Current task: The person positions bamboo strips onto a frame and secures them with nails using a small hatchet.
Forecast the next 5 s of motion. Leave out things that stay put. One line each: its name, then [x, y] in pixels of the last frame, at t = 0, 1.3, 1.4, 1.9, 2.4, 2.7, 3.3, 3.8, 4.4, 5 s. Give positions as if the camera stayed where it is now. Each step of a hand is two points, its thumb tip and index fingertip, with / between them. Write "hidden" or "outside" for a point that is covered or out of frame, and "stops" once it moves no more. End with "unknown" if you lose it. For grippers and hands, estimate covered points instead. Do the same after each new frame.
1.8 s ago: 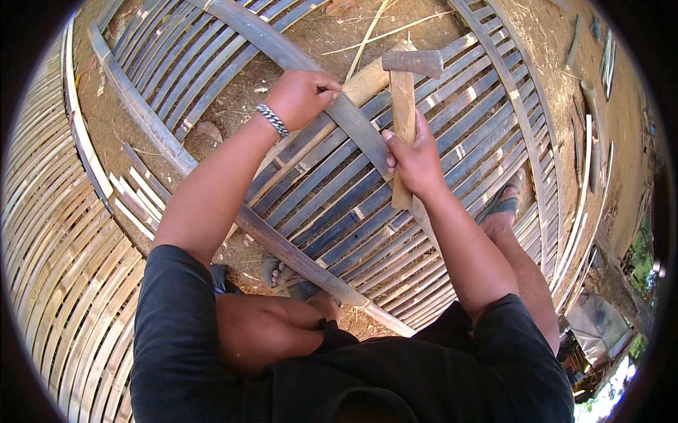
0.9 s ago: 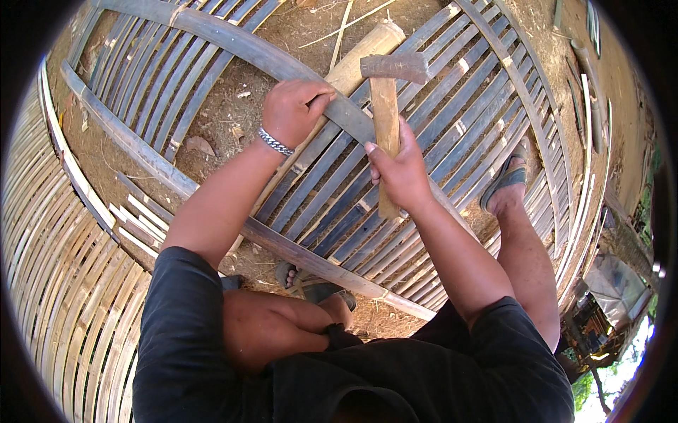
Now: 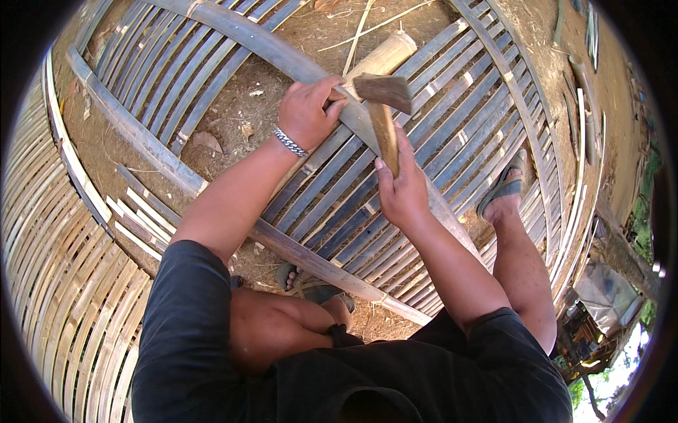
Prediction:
small hatchet with wooden handle: [382, 118] [449, 109] [476, 136] [416, 134] [380, 115] [454, 127] [441, 86] [433, 152] [436, 136] [464, 95]
left hand: [343, 101]/[343, 83] [330, 41]/[328, 10] [330, 40]/[328, 10] [332, 40]/[331, 11] [334, 39]/[332, 10] [332, 41]/[332, 10] [320, 41]/[320, 10] [329, 42]/[329, 10] [329, 41]/[330, 8] [241, 70]/[221, 49]
right hand: [382, 165]/[397, 125] [399, 153]/[423, 120] [403, 154]/[428, 123] [392, 164]/[405, 130] [399, 165]/[407, 123] [402, 155]/[416, 113] [402, 150]/[425, 107] [392, 163]/[403, 143] [386, 162]/[397, 142] [453, 117]/[459, 108]

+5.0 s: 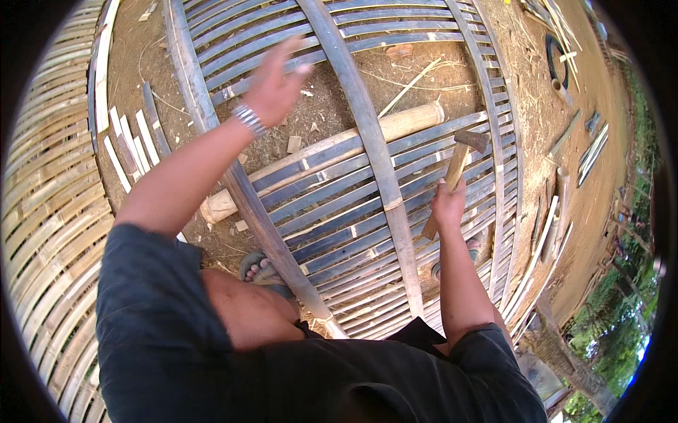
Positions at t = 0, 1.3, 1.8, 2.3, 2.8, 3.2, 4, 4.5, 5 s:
small hatchet with wooden handle: [457, 167] [434, 127] [228, 235] [458, 132] [412, 82] [412, 78] [434, 70] [436, 73] [437, 78]
thick pale wooden log: [328, 151] [328, 151] [328, 151] [328, 151] [305, 129] [304, 127] [307, 126] [304, 125] [301, 129]
slatted bamboo frame: [372, 137] [361, 145] [359, 151] [365, 144] [358, 127] [359, 120] [356, 111] stops
left hand: [308, 68]/[300, 41] [181, 110]/[196, 110] [140, 110]/[202, 116] [161, 110]/[203, 116] [171, 113]/[203, 118] [192, 113]/[204, 114] [212, 196]/[208, 162] stops
right hand: [441, 181]/[448, 176] [417, 154]/[421, 156] [264, 263]/[266, 245] [441, 137]/[448, 127] [404, 83]/[400, 83] [404, 81]/[407, 76] [430, 83]/[443, 73] [428, 83]/[442, 75] [428, 90]/[440, 78]

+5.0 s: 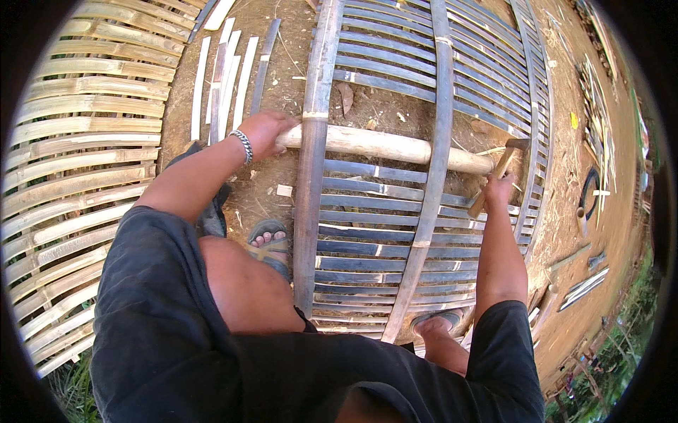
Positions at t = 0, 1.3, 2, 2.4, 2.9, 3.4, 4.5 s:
small hatchet with wooden handle: [500, 169] [470, 252] [423, 275] stops
short dark bamboo strip: [218, 74] [227, 62] [308, 70] [391, 117] [370, 137] [360, 141] [370, 148]
left hand: [280, 147]/[296, 118] [234, 82]/[219, 76] [294, 54]/[300, 60] [297, 140]/[292, 139] [318, 166]/[313, 158] [315, 168]/[291, 146] [314, 171]/[306, 143]
right hand: [488, 174]/[501, 170] [456, 257]/[475, 258] [375, 124]/[390, 80] [406, 139]/[406, 117] [381, 146]/[378, 131] [367, 151]/[363, 137] [377, 158]/[372, 143]

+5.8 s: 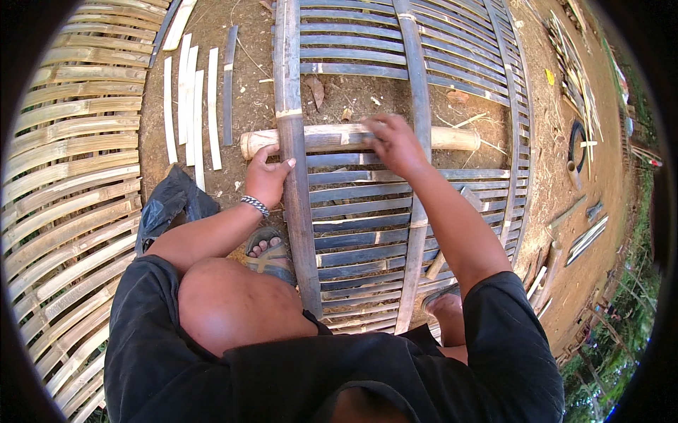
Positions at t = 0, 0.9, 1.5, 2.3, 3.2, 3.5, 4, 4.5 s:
right hand: [371, 140]/[365, 121] [421, 136]/[422, 130] [418, 137]/[424, 132] [375, 145]/[371, 131] [373, 142]/[371, 128] [372, 142]/[371, 128] [400, 134]/[406, 113] [405, 145]/[414, 127]

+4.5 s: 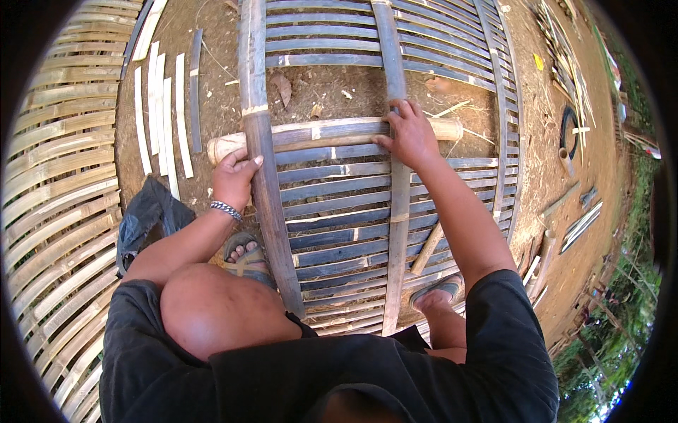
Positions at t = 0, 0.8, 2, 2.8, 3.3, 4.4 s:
small hatchet with wooden handle: [435, 235] [435, 235] [435, 235] [435, 235] [435, 235] [436, 217]
short dark bamboo strip: [321, 132] [321, 135] [318, 134] [314, 134] [309, 138] [309, 138]
left hand: [259, 157]/[254, 148] [259, 157]/[254, 149] [262, 157]/[253, 144] [261, 160]/[242, 155] [258, 181]/[245, 177] [167, 203]/[158, 195]
right hand: [379, 137]/[388, 118] [379, 138]/[387, 125] [381, 138]/[382, 125] [396, 129]/[410, 108] [433, 193]/[457, 185] [434, 209]/[460, 205]

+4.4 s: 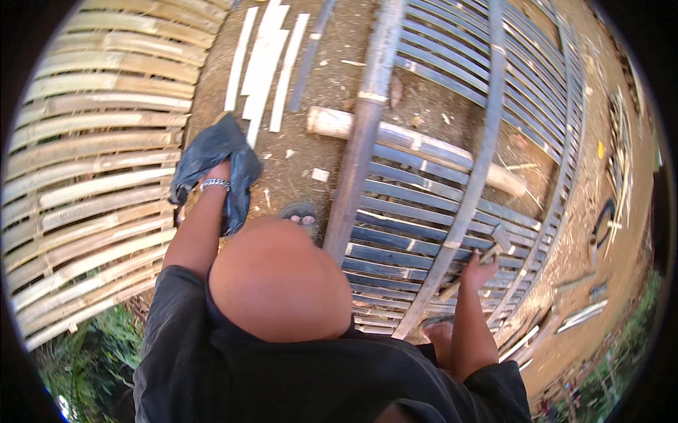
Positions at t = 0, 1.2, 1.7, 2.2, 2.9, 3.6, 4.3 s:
small hatchet with wooden handle: [485, 257] [493, 258] [492, 237] [438, 209] [389, 153] [398, 153] [406, 154]
left hand: [232, 145]/[225, 135] [189, 210]/[187, 206] [368, 131]/[371, 126] [368, 133]/[370, 128] [368, 133]/[369, 126] [372, 133]/[371, 130] [358, 153]/[351, 163]
right hand: [475, 250]/[497, 256] [484, 254]/[493, 256] [489, 225]/[496, 220] [423, 217]/[432, 200] [398, 182]/[404, 157] [408, 177]/[417, 153] [412, 185]/[419, 161]

